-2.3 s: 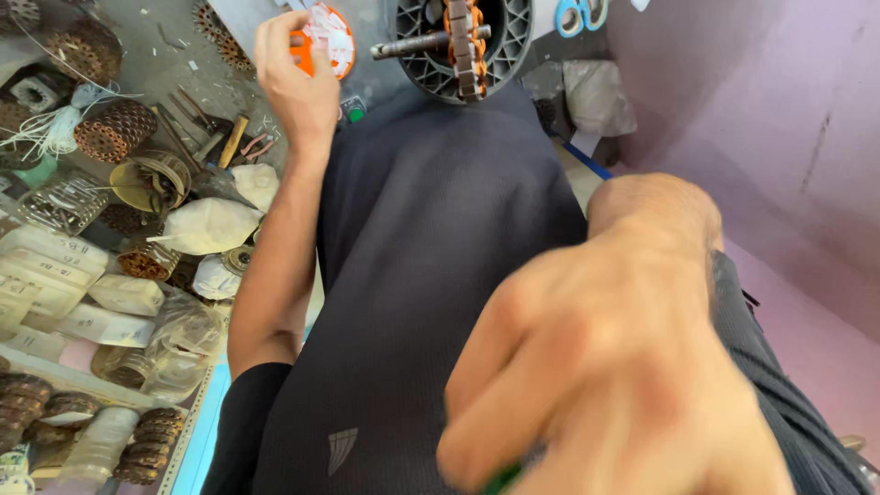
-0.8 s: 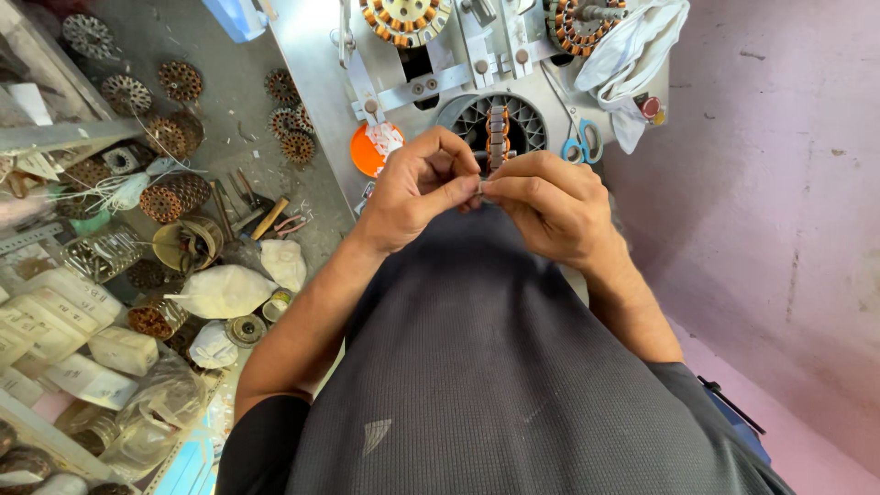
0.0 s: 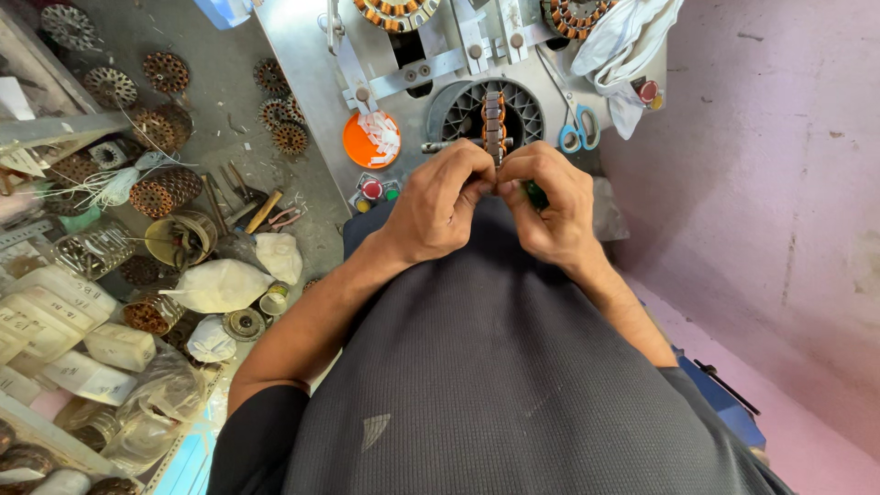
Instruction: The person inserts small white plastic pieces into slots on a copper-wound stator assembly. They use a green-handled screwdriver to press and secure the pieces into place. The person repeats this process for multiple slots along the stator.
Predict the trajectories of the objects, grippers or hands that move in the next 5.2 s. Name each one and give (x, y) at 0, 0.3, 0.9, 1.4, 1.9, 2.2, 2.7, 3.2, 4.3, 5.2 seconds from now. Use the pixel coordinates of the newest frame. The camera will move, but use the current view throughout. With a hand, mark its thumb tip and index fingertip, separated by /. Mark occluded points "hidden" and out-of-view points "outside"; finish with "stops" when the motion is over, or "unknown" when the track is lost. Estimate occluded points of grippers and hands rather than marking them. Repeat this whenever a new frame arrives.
green-handled screwdriver: (535, 194) (560, 179) (540, 186) (533, 165) (557, 141) (545, 137) (601, 133) (571, 163) (567, 171) (588, 124)
copper-wound stator with steel shaft: (494, 127) (494, 142) (496, 157) (493, 160) (492, 163) (488, 165) (494, 152) (512, 158) (502, 150) (498, 153)
left hand: (487, 179)/(487, 171) (487, 156)/(481, 132) (485, 159)/(501, 126) (484, 150)/(498, 128) (484, 176)/(497, 136) (479, 178)/(494, 137) (504, 203)/(493, 101) (506, 178)/(509, 123) (491, 148)/(499, 125) (492, 140)/(510, 118)
right hand: (505, 175)/(506, 171) (522, 160)/(528, 151) (512, 157)/(517, 154) (506, 157)/(509, 152) (501, 155)/(510, 143) (492, 157)/(506, 144) (600, 125)/(629, 106) (530, 157)/(620, 149) (538, 157)/(609, 168) (547, 123)/(629, 99)

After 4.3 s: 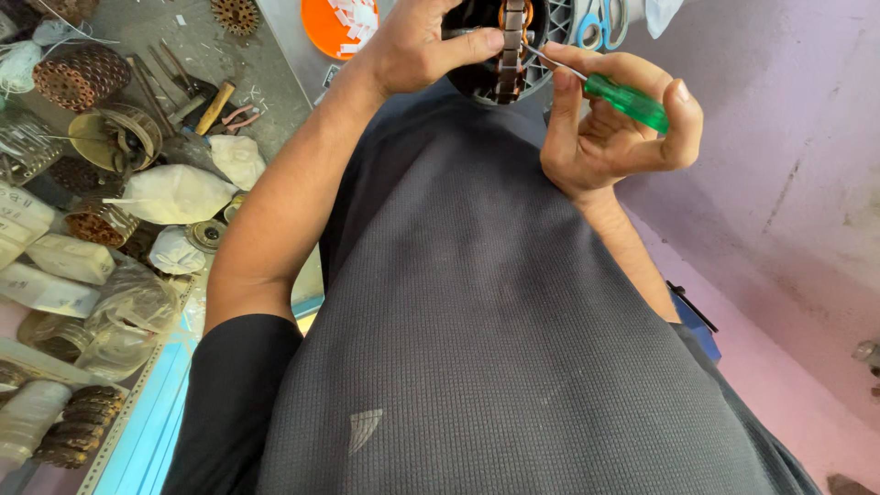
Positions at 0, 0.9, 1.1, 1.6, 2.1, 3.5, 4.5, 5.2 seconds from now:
green-handled screwdriver: (605, 91) (645, 19) (616, 9) (580, 36) hidden (535, 103) (586, 93) (564, 85)
copper-wound stator with steel shaft: (512, 49) (507, 55) (507, 59) (508, 51) (505, 16) (505, 16) (517, 42) (517, 44)
small white plastic piece: hidden hidden hidden hidden hidden (465, 95) (546, 54) (536, 38)
left hand: (498, 48)/(512, 14) (502, 36)/(530, 4) (506, 41)/(528, 8) (490, 33)/outside (340, 20)/outside (448, 96)/(447, 69) (502, 37)/outside (509, 43)/(532, 3)
right hand: (565, 67)/(672, 92) (583, 14)/outside (583, 9)/outside (559, 34)/(623, 17) outside/(615, 449) (481, 101)/(491, 71) (553, 62)/(565, 59) (535, 44)/(547, 40)

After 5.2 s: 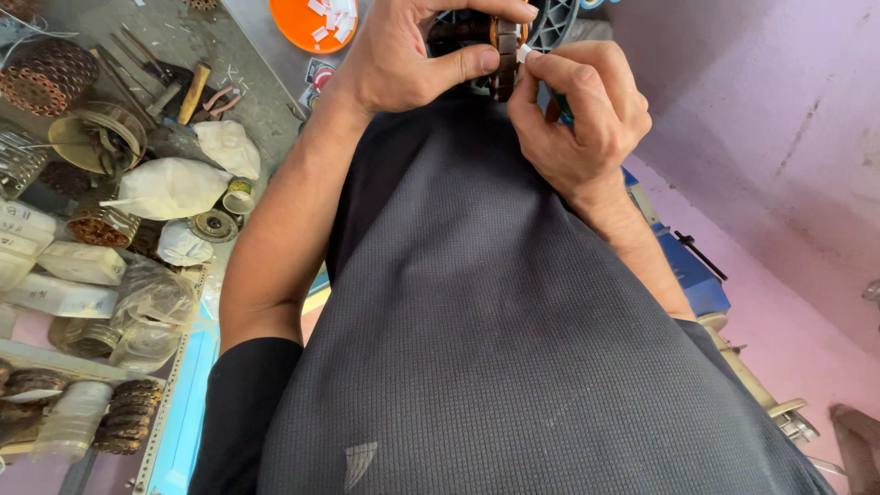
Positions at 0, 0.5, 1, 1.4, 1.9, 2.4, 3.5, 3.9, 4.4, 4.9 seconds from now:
green-handled screwdriver: (558, 103) (551, 96) (543, 88) (593, 51) (579, 41) (556, 88) (586, 91) (576, 104) (591, 95) (644, 60)
copper-wound stator with steel shaft: (506, 49) (504, 55) (500, 55) (496, 67) (499, 71) (492, 76) (474, 44) stops
small white plastic piece: (525, 54) (520, 58) (515, 63) (510, 66) hidden hidden hidden hidden hidden hidden
left hand: (496, 56)/(518, 14) (494, 49)/(514, 19) (489, 47)/(511, 21) (477, 76)/(489, 35) (481, 89)/(481, 59) (468, 68)/(468, 39) (558, 404)/(624, 325) outside outside outside
right hand: (525, 56)/(537, 58) (524, 61)/(523, 59) (524, 63)/(522, 50) (522, 64)/(524, 53) (499, 73)/(518, 66) (522, 57)/(532, 34) (570, 84)/(582, 33) (555, 102)/(578, 37) (571, 100)/(614, 29) (614, 60)/(723, 3)

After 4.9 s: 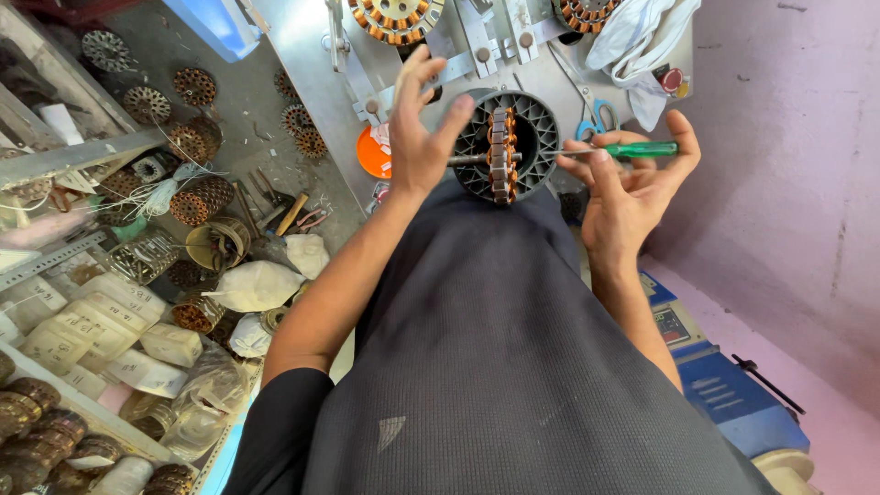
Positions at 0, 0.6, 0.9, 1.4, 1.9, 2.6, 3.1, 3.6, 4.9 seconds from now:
green-handled screwdriver: (622, 150) (608, 153) (615, 162) (616, 163) (592, 170) (569, 202) (556, 182) (588, 135) (601, 170)
left hand: (467, 104)/(431, 56) (444, 14)/(350, 3) (444, 2)/outside (439, 15)/(362, 1) (493, 172)/(511, 100) (503, 177)/(517, 119) (503, 164)/(517, 130) (502, 152)/(515, 130) (384, 165)/(380, 160)
right hand: (598, 149)/(670, 114) (580, 153)/(663, 120) (590, 159)/(675, 129) (589, 160)/(676, 131) (561, 163)/(658, 143) (545, 185)/(601, 206) (538, 169)/(579, 189) (558, 136)/(635, 111) (576, 166)/(631, 138)

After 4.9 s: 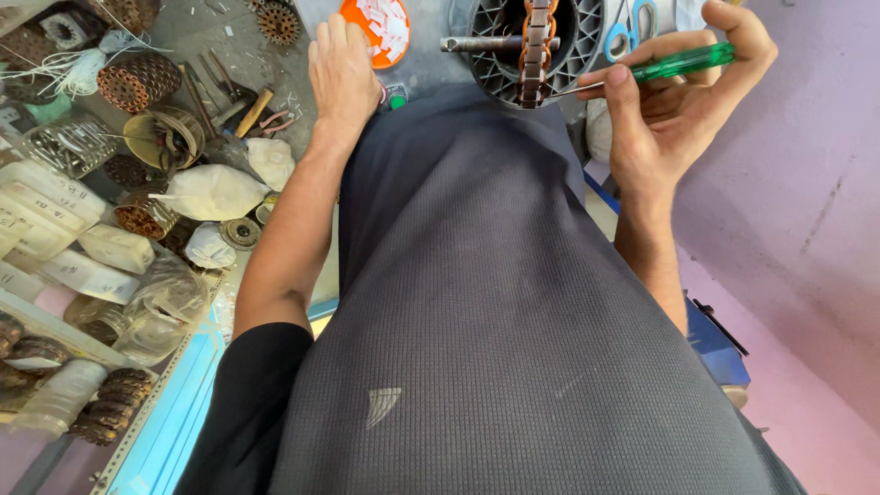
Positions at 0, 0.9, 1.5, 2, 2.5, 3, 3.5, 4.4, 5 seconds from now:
green-handled screwdriver: (649, 71) (588, 122) outside (566, 67) (563, 79) (604, 85) (591, 94) (607, 44) (604, 44)
copper-wound stator with steel shaft: (536, 47) (536, 47) (536, 47) (536, 47) (536, 47) (541, 43) (535, 53) (527, 51) (518, 64)
small white plastic piece: hidden hidden hidden (477, 47) (511, 62) (562, 52) (554, 53) (543, 49) (542, 68)
left hand: (363, 50)/(359, 42) (379, 12)/outside (361, 16)/outside (458, 48)/(453, 30) (498, 65)/(502, 49) (520, 60)/outside (524, 66)/(550, 20) (519, 52)/(545, 17) (509, 84)/(538, 25)
right hand: (615, 64)/(704, 27) (542, 84)/(538, 77) unknown

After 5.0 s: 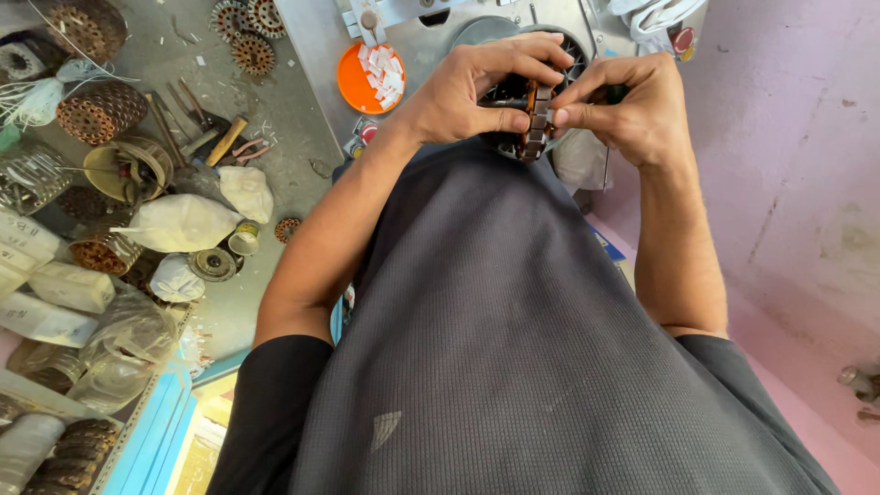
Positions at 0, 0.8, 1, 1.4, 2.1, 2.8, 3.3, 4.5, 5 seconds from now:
green-handled screwdriver: (609, 99) (595, 154) (649, 148) (649, 134) (608, 111) (661, 65) (651, 60) outside outside
copper-wound stator with steel shaft: (538, 115) (549, 110) (564, 104) (584, 96) (574, 99) (568, 99) (564, 102) (600, 45) (600, 45)
left hand: (527, 132)/(553, 82) (538, 168)/(580, 39) (544, 155)/(581, 40) (542, 123)/(582, 45) (540, 108)/(566, 68) (544, 99)/(566, 72) (543, 99)/(563, 72) (514, 160)/(495, 159) (482, 98)/(462, 115)
right hand: (552, 114)/(563, 102) (582, 148)/(609, 106) (614, 148)/(691, 109) (606, 115)/(716, 133) (583, 104)/(641, 119) (614, 65)/(719, 34) (601, 66)/(726, 11) outside outside

